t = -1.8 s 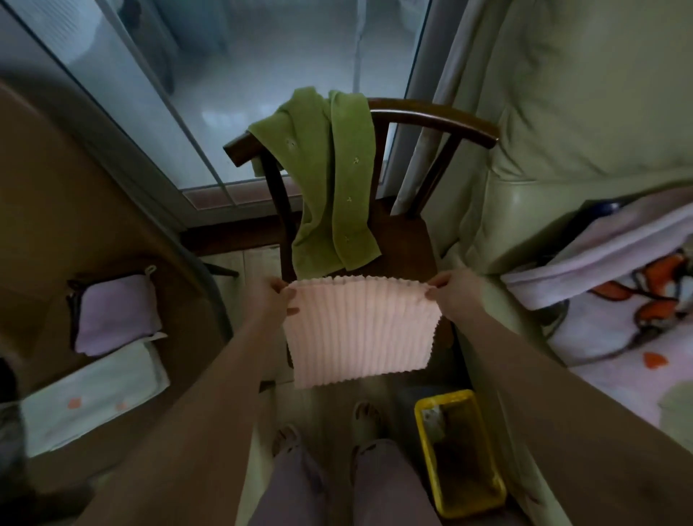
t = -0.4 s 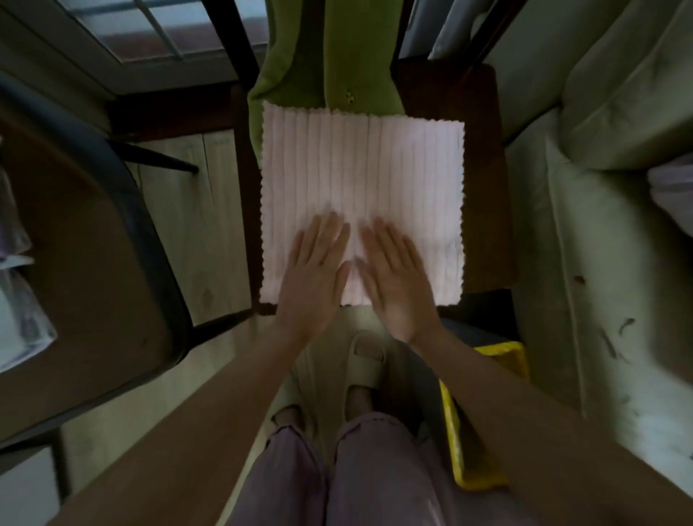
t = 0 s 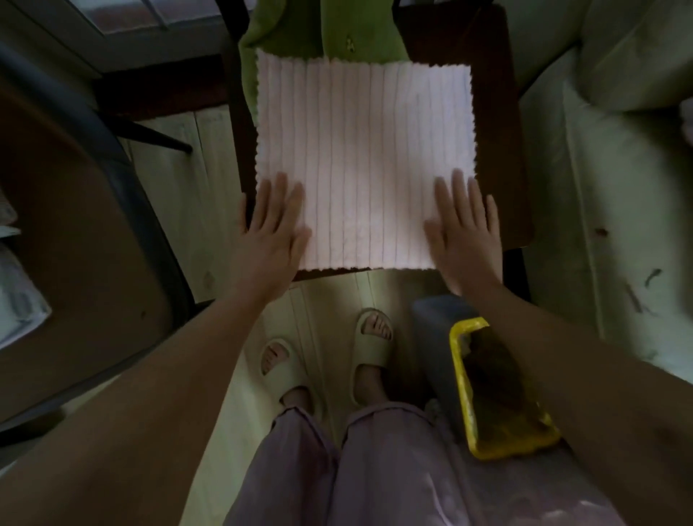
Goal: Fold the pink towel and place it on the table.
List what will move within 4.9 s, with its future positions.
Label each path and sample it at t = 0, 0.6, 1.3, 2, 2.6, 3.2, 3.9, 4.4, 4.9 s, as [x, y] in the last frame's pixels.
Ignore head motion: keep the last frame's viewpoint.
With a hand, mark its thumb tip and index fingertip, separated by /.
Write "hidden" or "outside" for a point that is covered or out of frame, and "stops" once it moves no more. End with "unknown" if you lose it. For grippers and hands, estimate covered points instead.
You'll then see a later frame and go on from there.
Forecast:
pink ribbed towel: [365, 165] [370, 166] [386, 188] [384, 181] [375, 175] [372, 179] [322, 195] [413, 178] [393, 193]
left hand: [304, 229]/[293, 186] [326, 266]/[340, 235] [335, 216]/[323, 211] [329, 133]/[320, 130] [364, 151]/[359, 121] [287, 142]/[277, 161] [242, 173]/[243, 178] [410, 172]/[417, 171] [369, 154]/[359, 140]
right hand: [431, 218]/[446, 180] [415, 262]/[407, 242] [450, 191]/[448, 204] [438, 130]/[441, 139] [377, 160]/[382, 129] [378, 168]/[390, 131] [326, 196]/[331, 157] [455, 154]/[438, 164] [422, 168]/[412, 154]

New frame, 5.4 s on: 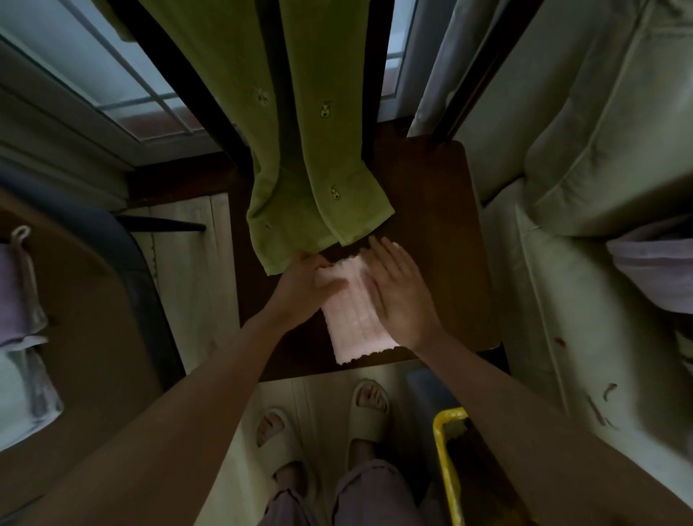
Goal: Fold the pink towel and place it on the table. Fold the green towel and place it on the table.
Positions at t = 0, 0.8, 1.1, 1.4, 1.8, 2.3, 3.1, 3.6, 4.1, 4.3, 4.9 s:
pink ribbed towel: [357, 309] [351, 300] [348, 295] [347, 296] [349, 296] [347, 287] [340, 298] [349, 301] stops
green towel: [303, 125] [303, 125] [303, 125] [303, 125] [303, 125] [303, 125] [303, 125] [263, 35] outside outside hidden
left hand: [345, 278]/[331, 267] [286, 292]/[287, 302] [320, 325]/[317, 326] [326, 322]/[321, 330] [318, 315]/[311, 313] [330, 256]/[316, 265] [303, 266]/[297, 254] outside unknown
right hand: [368, 273]/[366, 251] [363, 317]/[360, 281] [351, 316]/[354, 279] [352, 317]/[354, 279] [353, 318]/[353, 280] [351, 292]/[355, 257] [353, 287]/[348, 255] outside unknown

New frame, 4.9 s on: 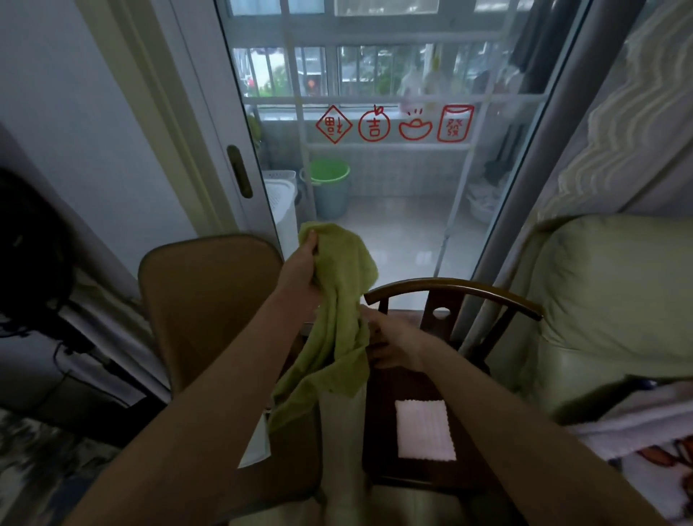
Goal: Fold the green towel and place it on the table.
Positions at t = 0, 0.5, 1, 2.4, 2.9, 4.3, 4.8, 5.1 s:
green towel: [336, 320] [347, 358] [345, 373] [366, 370] [363, 401] [317, 410] [325, 329] [330, 342]
left hand: [316, 233]/[340, 245] [280, 277]/[263, 275] [326, 299]/[333, 309] [315, 335]/[314, 343] [337, 362]/[343, 361] [317, 350]/[330, 344] [283, 283]/[294, 277] [287, 288]/[285, 276]
right hand: [357, 305]/[356, 329] [337, 283]/[330, 285] [341, 310]/[346, 314] [406, 356]/[404, 363] [340, 364]/[339, 358] [339, 375]/[342, 362] [359, 408]/[348, 377] [389, 376]/[375, 345]

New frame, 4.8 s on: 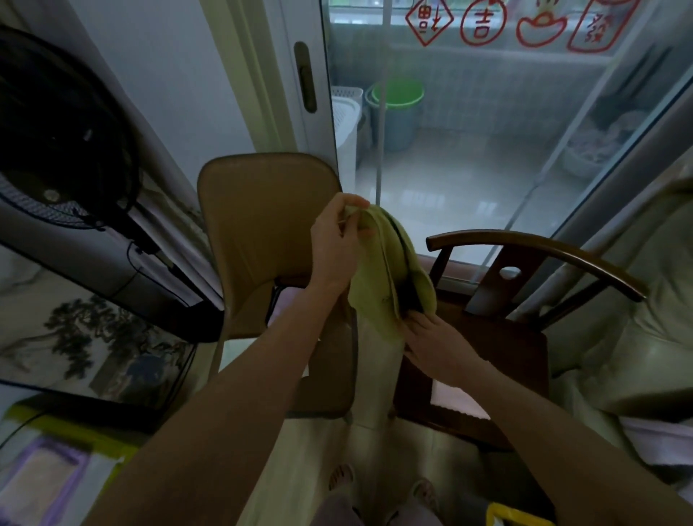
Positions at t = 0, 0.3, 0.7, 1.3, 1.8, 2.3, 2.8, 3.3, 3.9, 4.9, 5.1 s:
green towel: [384, 271] [389, 285] [425, 332] [463, 328] [469, 349] [499, 385] [522, 369] [522, 322] [485, 362] [499, 370] [483, 396]
left hand: [350, 213]/[364, 209] [352, 220]/[351, 206] [343, 272]/[344, 261] [372, 270]/[375, 266] [396, 285]/[399, 283] [417, 325]/[414, 324] [451, 307]/[449, 310] [458, 314]/[454, 316] [435, 343]/[432, 344] [441, 340]/[440, 341] [431, 370]/[425, 373]
right hand: [408, 358]/[400, 325] [447, 333]/[437, 298] [521, 341]/[517, 329] [563, 312]/[562, 300] [593, 342]/[590, 336] [614, 394]/[616, 395] [631, 362]/[622, 364] [617, 354]/[614, 356] [556, 373]/[552, 378] [598, 387]/[589, 389] [572, 416]/[562, 418]

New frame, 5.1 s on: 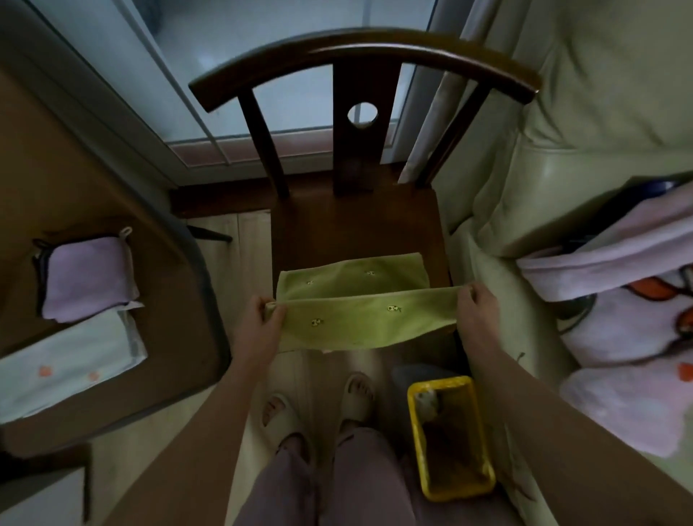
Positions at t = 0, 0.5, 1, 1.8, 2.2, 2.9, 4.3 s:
green towel: [361, 306] [354, 297] [357, 297] [370, 301] [376, 294] [351, 285] [358, 289]
left hand: [284, 302]/[280, 306] [283, 265]/[280, 267] [304, 263]/[295, 247] [401, 267]/[391, 254] [417, 250]/[409, 243] [417, 287]/[417, 260] [291, 313]/[285, 324]
right hand: [466, 288]/[456, 294] [435, 253]/[430, 261] [408, 265]/[408, 265] [426, 263]/[439, 252] [437, 295]/[434, 303] [429, 295]/[432, 303] [319, 294]/[325, 266]

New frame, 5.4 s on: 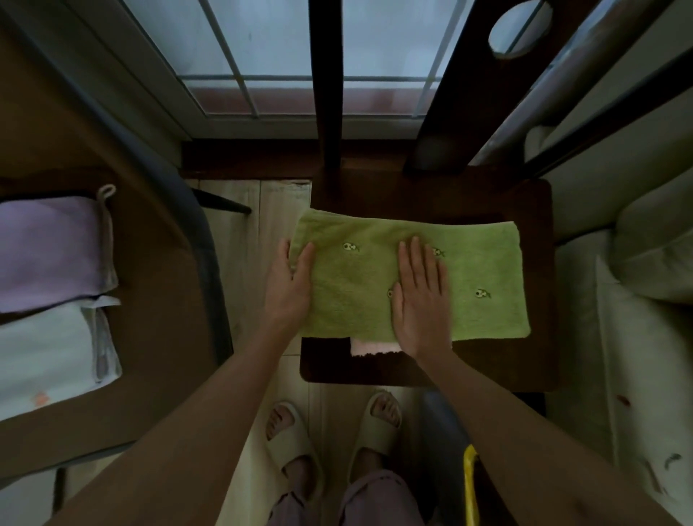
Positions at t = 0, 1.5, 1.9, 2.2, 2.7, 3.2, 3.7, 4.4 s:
green towel: [401, 279] [463, 277] [469, 288] [464, 295] [474, 308] [508, 268] [516, 236] [512, 225]
left hand: [312, 239]/[305, 236] [440, 241]/[432, 212] [449, 245]/[454, 239] [445, 241]/[447, 237] [466, 256]/[464, 254] [500, 204]/[479, 205] [467, 287]/[474, 240] [468, 250]/[505, 230]
right hand: [397, 282]/[408, 245] [511, 237]/[522, 232] [512, 253]/[528, 245] [508, 259]/[509, 253] [489, 252]/[494, 266] [572, 211]/[559, 226] [553, 263]/[595, 242] [526, 272]/[518, 231]

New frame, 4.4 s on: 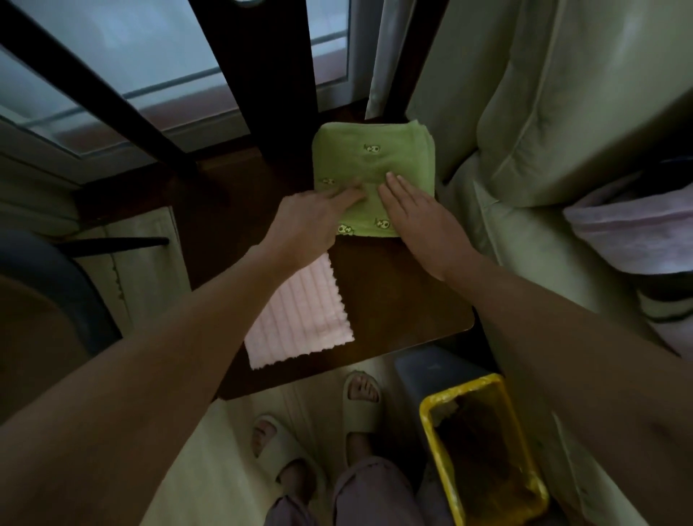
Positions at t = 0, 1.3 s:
green towel: [374, 177] [372, 191]
left hand: [337, 216]/[365, 184] [365, 188]/[324, 152]
right hand: [407, 219]/[384, 180] [388, 191]/[428, 159]

